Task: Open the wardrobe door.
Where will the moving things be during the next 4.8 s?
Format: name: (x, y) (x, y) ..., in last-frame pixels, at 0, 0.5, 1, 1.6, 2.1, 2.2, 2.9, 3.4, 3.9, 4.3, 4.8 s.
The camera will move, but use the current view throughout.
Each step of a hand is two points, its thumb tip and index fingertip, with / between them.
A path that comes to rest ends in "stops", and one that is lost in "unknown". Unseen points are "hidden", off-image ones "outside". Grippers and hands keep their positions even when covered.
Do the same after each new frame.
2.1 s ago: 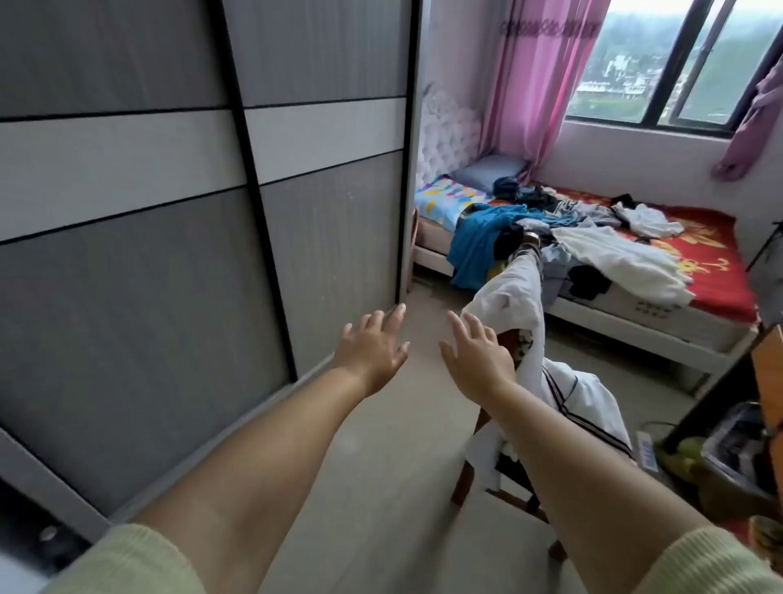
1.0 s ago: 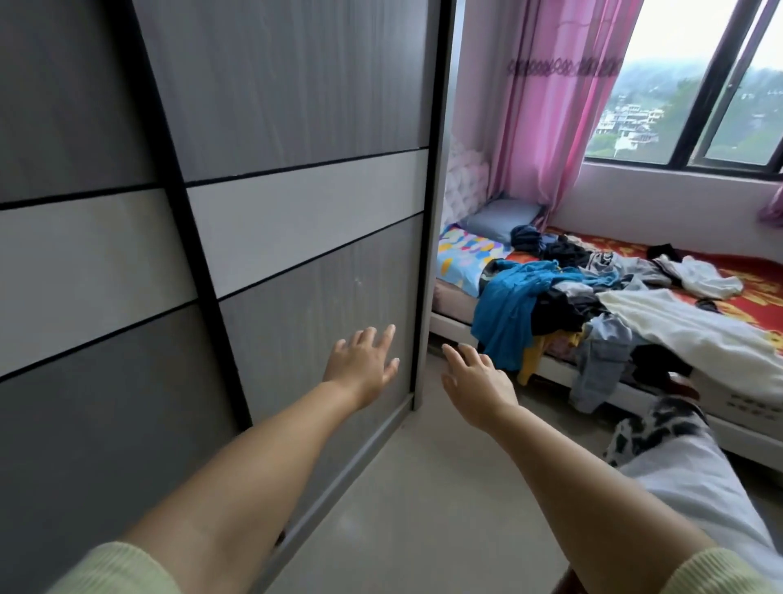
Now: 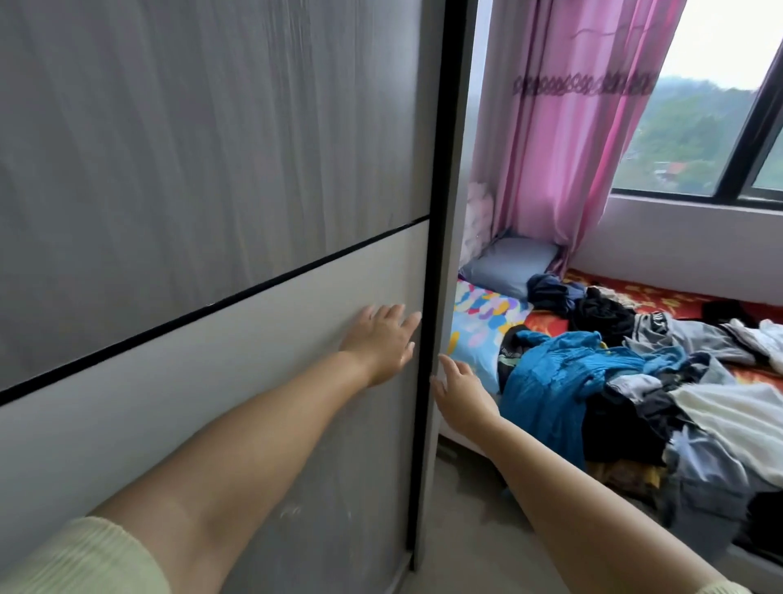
grey sliding wardrobe door: (220, 343) (276, 301) (270, 309) (118, 391) outside outside hidden hidden hidden hidden hidden
left hand: (413, 339)/(418, 305) (416, 303)/(425, 286) (406, 309)/(422, 288) (345, 342)/(342, 339) (135, 491)/(134, 493) (74, 542)/(73, 544) outside outside (233, 448)/(223, 441) (410, 388)/(401, 381) (647, 473)/(636, 464)
right hand: (432, 373)/(440, 351) (408, 334)/(429, 318) (407, 347)/(419, 324) (344, 390)/(349, 370) (192, 537)/(197, 510) (149, 582)/(156, 555) outside outside (273, 438)/(283, 417) (435, 401)/(441, 388) (674, 500)/(691, 510)

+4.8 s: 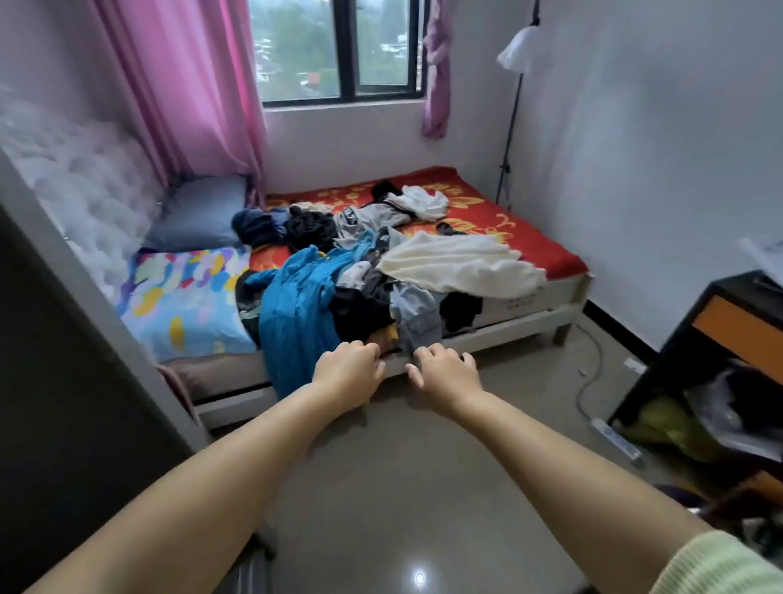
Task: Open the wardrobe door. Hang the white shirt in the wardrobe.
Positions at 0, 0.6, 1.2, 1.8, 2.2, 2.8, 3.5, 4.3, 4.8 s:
white shirt: hidden outside outside outside outside (543, 363) (328, 381) (289, 402) (289, 405)
left hand: (383, 358)/(375, 354) (727, 532)/(721, 511) outside outside outside unknown
right hand: (406, 364)/(418, 361) outside outside outside outside (540, 228)/(541, 240) (315, 327)/(321, 319) (211, 231)/(224, 266) (239, 291)/(246, 302)

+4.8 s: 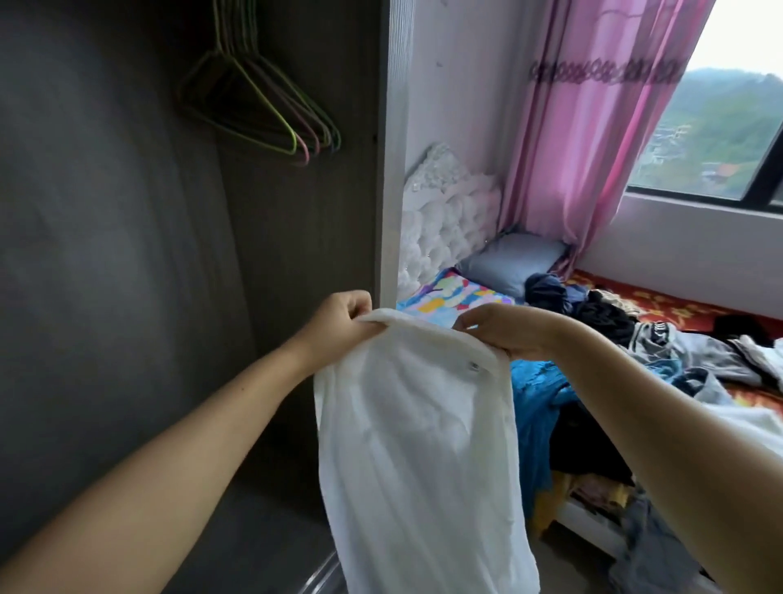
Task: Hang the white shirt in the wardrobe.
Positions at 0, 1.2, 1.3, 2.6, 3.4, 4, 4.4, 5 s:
white shirt: (422, 453) (198, 314) (187, 306) (255, 430) (359, 439) (297, 438) (243, 429) (287, 437)
lime green hanger: (239, 104) (239, 104) (245, 101) (387, 366) (422, 414) (385, 386) (366, 326) (320, 363)
left hand: (396, 318)/(360, 325) (194, 225)/(205, 230) (183, 222)/(194, 230) (247, 315)/(234, 328) (356, 377)/(357, 327) (330, 331)/(329, 333) (297, 290)/(299, 294) (248, 326)/(252, 331)
right hand: (454, 338)/(451, 349) (249, 134)/(245, 146) (237, 84)/(239, 85) (371, 320)/(355, 336) (396, 359)/(384, 376) (400, 400)/(385, 408) (311, 461)/(328, 421) (408, 357)/(422, 371)

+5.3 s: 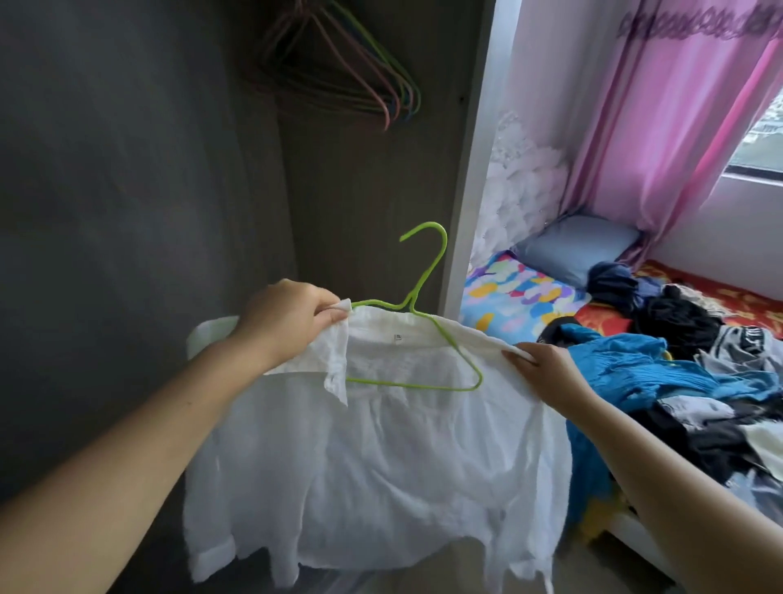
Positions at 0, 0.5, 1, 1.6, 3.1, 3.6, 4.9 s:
white shirt: (379, 453) (390, 449) (423, 427) (407, 448) (251, 426) outside outside
lime green hanger: (398, 337) (414, 330) (450, 279) (405, 306) (127, 273) outside hidden
left hand: (347, 303)/(332, 316) (355, 333)/(348, 332) (297, 301)/(267, 323) (321, 291)/(299, 285) (112, 249)/(107, 234) outside outside/(7, 110)
right hand: (507, 351)/(522, 373) (455, 367)/(443, 352) (530, 276)/(542, 288) (477, 297)/(482, 304) (238, 258)/(252, 286) outside (144, 127)/(171, 134)

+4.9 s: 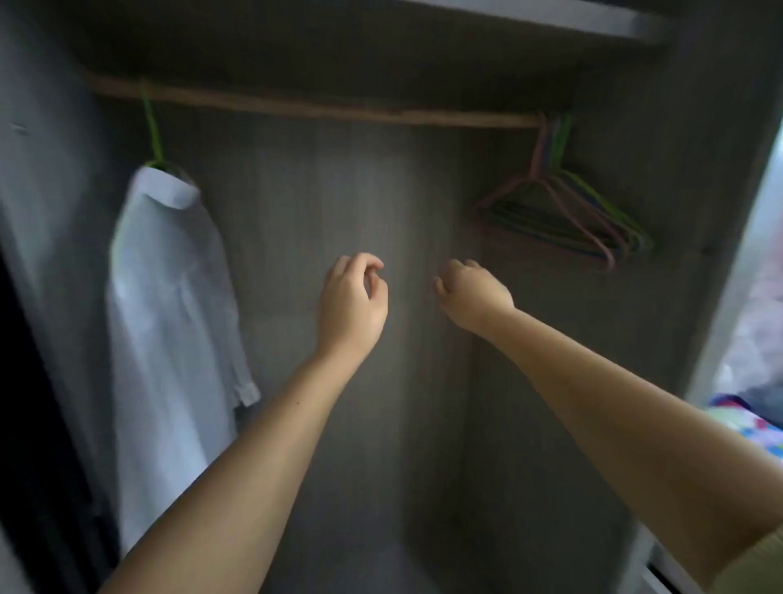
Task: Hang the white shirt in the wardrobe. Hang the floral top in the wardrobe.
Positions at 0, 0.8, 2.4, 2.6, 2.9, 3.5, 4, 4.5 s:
left hand: (372, 280)/(380, 271) outside unknown
right hand: (437, 276)/(447, 278) outside unknown

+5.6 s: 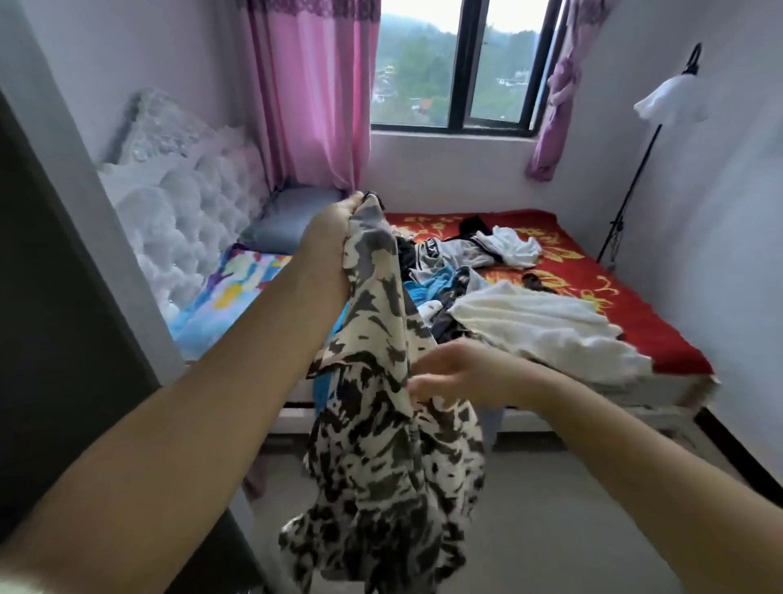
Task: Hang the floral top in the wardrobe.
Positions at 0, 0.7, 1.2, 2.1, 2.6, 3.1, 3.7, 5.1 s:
black and beige floral top: (385, 429) (474, 438) (461, 380) (325, 433) (279, 415) (209, 463) outside outside
left hand: (357, 200)/(369, 216) (469, 357)/(481, 356) (397, 293)/(413, 313) (269, 296)/(286, 302) (249, 409)/(254, 403) (37, 484)/(1, 487) outside outside
right hand: (409, 383)/(426, 398) (508, 249)/(458, 277) (585, 188)/(546, 203) (294, 234)/(327, 251) (212, 216)/(252, 249) (226, 225)/(227, 232) outside outside

